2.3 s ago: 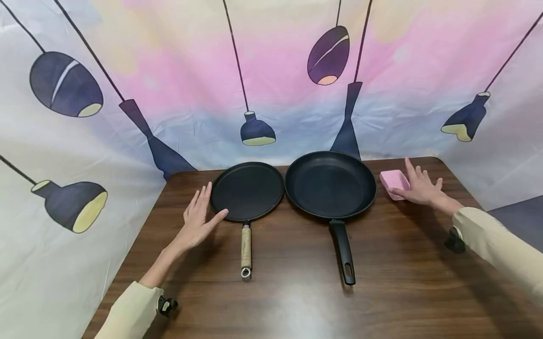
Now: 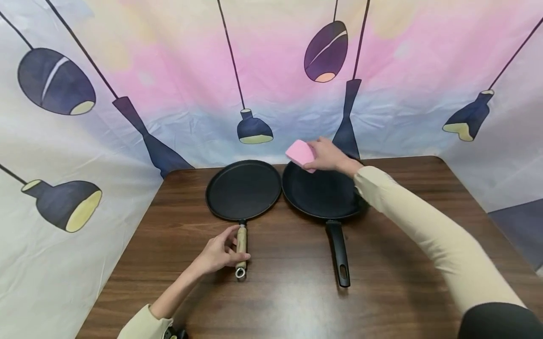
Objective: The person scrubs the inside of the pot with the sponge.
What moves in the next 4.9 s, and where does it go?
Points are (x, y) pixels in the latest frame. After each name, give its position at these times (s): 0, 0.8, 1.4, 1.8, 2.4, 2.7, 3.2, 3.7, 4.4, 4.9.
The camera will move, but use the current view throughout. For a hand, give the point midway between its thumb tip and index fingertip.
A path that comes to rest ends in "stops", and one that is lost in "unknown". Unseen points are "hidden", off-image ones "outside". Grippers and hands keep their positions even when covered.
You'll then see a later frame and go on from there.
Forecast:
pink sponge: (300, 153) (260, 184) (253, 194) (241, 198) (239, 202) (232, 201) (221, 201) (230, 205) (229, 206) (216, 187)
right hand: (299, 156) (256, 189) (251, 203) (238, 209) (235, 209) (229, 209) (217, 208) (227, 208) (225, 210) (212, 189)

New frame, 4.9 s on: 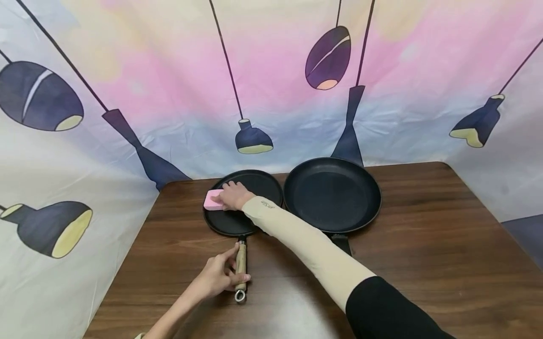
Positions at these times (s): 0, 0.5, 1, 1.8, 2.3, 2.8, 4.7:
pink sponge: (215, 200) (224, 187) (246, 177) (257, 198) (227, 218) (252, 197) (233, 207)
right hand: (210, 203) (217, 190) (239, 181) (252, 204) (226, 222) (248, 205) (228, 213)

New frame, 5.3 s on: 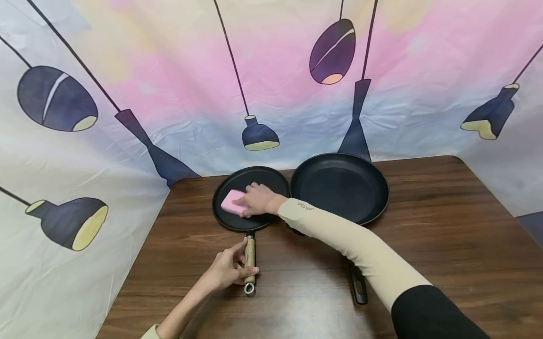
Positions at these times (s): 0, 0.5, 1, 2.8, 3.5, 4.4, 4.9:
pink sponge: (234, 202) (227, 205) (226, 192) (256, 177) (255, 177) (239, 209) (263, 184)
right hand: (230, 208) (222, 209) (220, 198) (250, 182) (255, 185) (244, 212) (261, 192)

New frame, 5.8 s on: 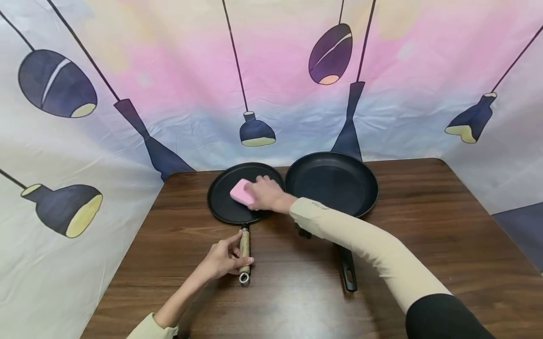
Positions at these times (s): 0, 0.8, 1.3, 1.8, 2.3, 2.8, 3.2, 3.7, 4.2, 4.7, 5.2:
pink sponge: (243, 192) (320, 174) (320, 174) (321, 173) (320, 174) (315, 168) (327, 163) (354, 172) (367, 208) (325, 205) (303, 176)
left hand: (240, 246) (255, 231) (324, 243) (340, 246) stops
right hand: (241, 197) (313, 175) (320, 185) (317, 181) (314, 178) (312, 173) (326, 166) (353, 179) (354, 212) (315, 203) (296, 176)

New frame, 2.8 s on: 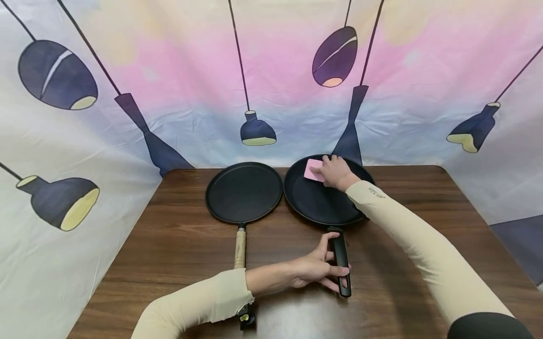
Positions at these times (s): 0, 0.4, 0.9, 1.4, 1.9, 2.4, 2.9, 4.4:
pink sponge: (315, 170) (327, 166) (354, 176) (365, 213) (323, 208) (302, 178) (301, 182) (375, 202)
right hand: (312, 175) (325, 169) (353, 183) (352, 217) (314, 206) (296, 178) (300, 187) (367, 207)

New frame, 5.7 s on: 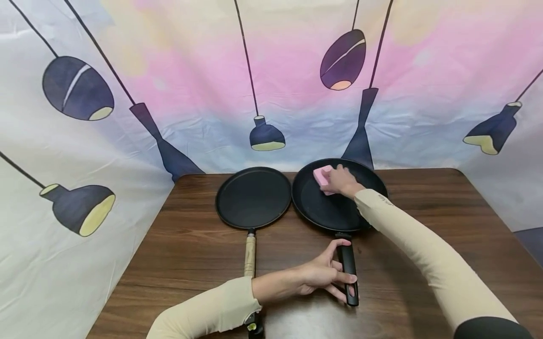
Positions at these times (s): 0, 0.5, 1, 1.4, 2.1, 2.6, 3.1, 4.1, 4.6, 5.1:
pink sponge: (323, 177) (313, 203) (322, 182) (326, 214) (334, 181) (329, 212) (342, 185) (348, 195) (314, 201) hidden
right hand: (315, 180) (310, 209) (319, 187) (325, 217) (333, 190) (328, 213) (340, 190) (345, 199) (313, 205) unknown

